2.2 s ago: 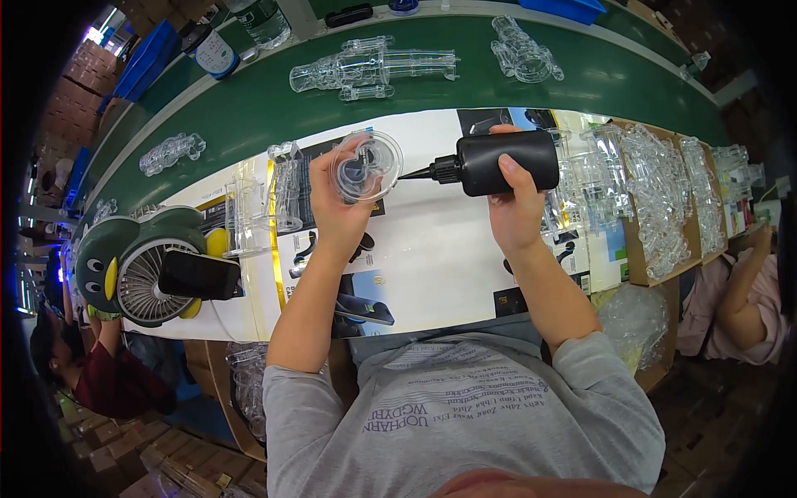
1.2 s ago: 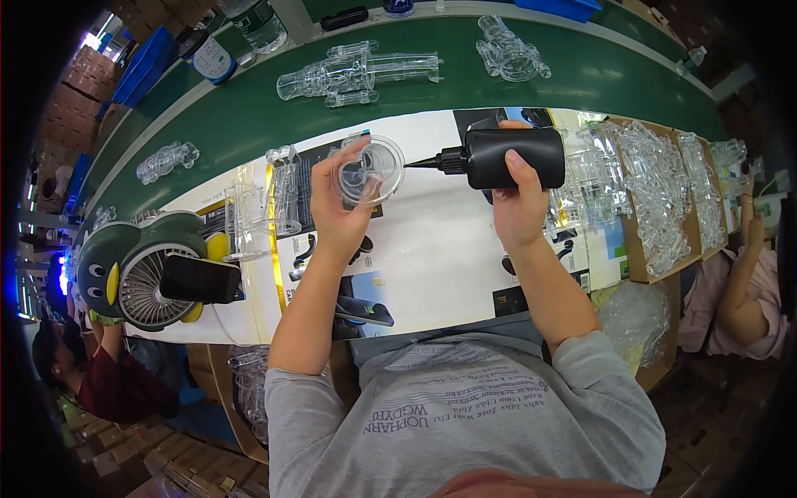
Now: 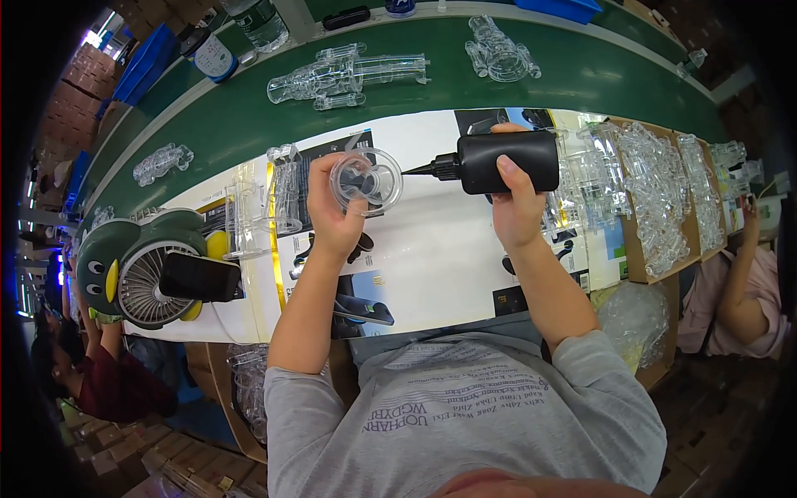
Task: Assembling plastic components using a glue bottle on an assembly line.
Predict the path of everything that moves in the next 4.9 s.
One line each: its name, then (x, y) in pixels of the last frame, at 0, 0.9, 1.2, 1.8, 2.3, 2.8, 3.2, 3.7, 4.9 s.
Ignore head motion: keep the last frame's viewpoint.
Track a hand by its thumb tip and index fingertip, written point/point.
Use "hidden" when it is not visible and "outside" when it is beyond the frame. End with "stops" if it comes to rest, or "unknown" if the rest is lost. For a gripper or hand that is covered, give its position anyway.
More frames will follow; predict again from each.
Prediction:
black glue bottle: (498, 163) (498, 165) (498, 164) (491, 171) (477, 138) (404, 143) (392, 150) stops
clear plastic figure legs with round rim: (366, 182) (371, 193) (370, 191) (359, 182) (336, 156) (328, 153) (351, 149) (463, 50) (371, 234)
clear plastic figure torso with arms: (499, 52) (499, 52) (499, 52) (499, 52) (499, 52) (499, 52) (499, 52) (499, 52) (344, 163)
left hand: (367, 192)/(350, 158) (361, 202)/(364, 165) (362, 199)/(362, 164) (354, 188)/(348, 158) (332, 161)/(316, 140) (319, 150)/(305, 134) (342, 155)/(332, 126) (331, 149)/(332, 126) (301, 150)/(355, 137)
right hand: (500, 162)/(497, 131) (500, 164)/(497, 133) (501, 165)/(496, 132) (492, 170)/(489, 136) (478, 155)/(486, 113) (426, 167)/(397, 138) (370, 182)/(376, 137) (454, 37)/(450, 42) (401, 232)/(381, 212)

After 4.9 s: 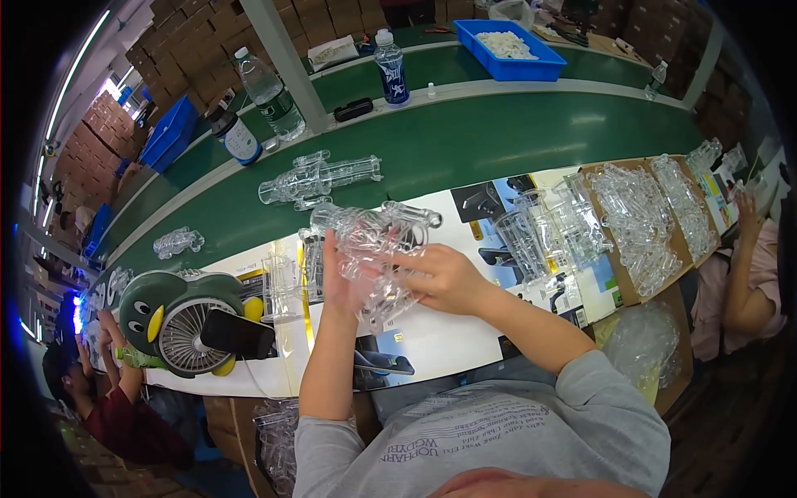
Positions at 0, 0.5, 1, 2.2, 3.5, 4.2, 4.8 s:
clear plastic figure legs with round rim: (390, 296) (403, 245) (397, 265) (405, 269) (445, 303) (521, 207) (522, 122)
clear plastic figure torso with arms: (370, 237) (317, 232) (322, 236) (327, 239) (390, 303) (416, 151) (471, 133)
left hand: (329, 230)/(371, 219) (275, 236)/(299, 210) (278, 241)/(302, 205) (295, 251)/(306, 213) (371, 315)/(320, 233) (336, 267)/(320, 249) (369, 251)/(361, 237)
right hand: (415, 294)/(397, 277) (424, 270)/(414, 257) (417, 284)/(404, 270) (413, 300)/(405, 266) (403, 321)/(397, 273) (482, 226)/(487, 179) (520, 145)/(511, 117)

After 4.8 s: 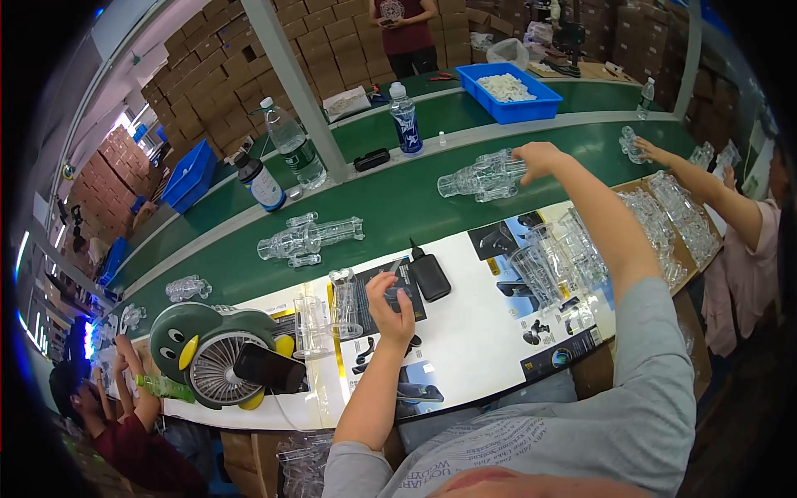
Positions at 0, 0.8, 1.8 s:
clear plastic figure legs with round rim: (538, 276) (538, 276) (454, 300)
left hand: (398, 290)/(391, 278) (396, 290)/(392, 275) (426, 293)/(429, 270)
right hand: (527, 185)/(517, 160) (532, 157)/(522, 144) (449, 275)/(456, 267)

